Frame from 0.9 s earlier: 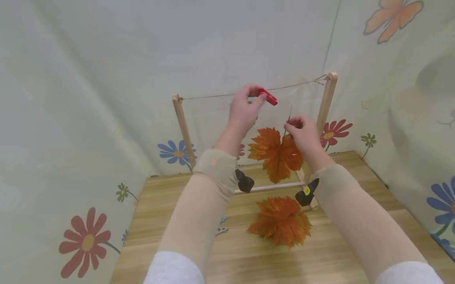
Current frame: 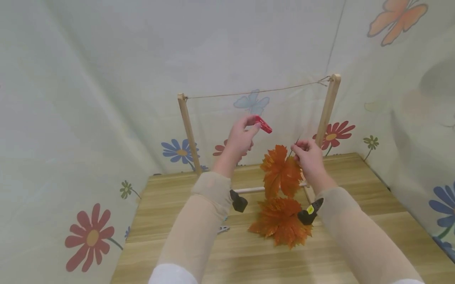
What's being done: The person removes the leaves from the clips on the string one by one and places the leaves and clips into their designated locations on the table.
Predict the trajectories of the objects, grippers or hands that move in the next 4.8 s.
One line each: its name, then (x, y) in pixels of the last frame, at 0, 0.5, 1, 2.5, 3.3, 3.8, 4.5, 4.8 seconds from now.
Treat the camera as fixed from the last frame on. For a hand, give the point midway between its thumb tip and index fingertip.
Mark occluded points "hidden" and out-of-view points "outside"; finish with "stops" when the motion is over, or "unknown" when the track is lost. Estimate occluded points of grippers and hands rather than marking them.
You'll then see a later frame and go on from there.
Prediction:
red clothespin: (264, 125) (257, 144) (247, 161) (229, 205) (225, 222) (223, 227) (220, 233) (219, 236)
orange maple leaf: (282, 171) (281, 182) (282, 189) (280, 210) (282, 215) stops
left hand: (256, 121) (249, 137) (240, 154) (222, 202) (218, 219) (217, 223) (213, 228) (211, 231)
right hand: (287, 145) (290, 156) (293, 164) (296, 189) (297, 195) (298, 199) stops

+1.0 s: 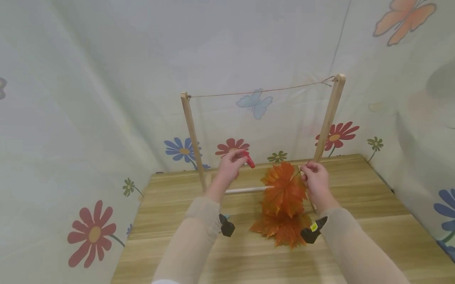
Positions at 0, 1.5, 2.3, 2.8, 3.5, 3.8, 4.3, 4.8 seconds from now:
red clothespin: (249, 160) (230, 205) (226, 221) (224, 226) (221, 232) (220, 235) stops
orange maple leaf: (284, 189) (282, 210) (284, 215) (284, 217) stops
left hand: (242, 153) (224, 201) (220, 218) (218, 222) (215, 227) (213, 230) (212, 235) (213, 236)
right hand: (296, 165) (298, 189) (299, 196) (300, 199) (300, 201) (300, 202) (302, 204) (302, 205)

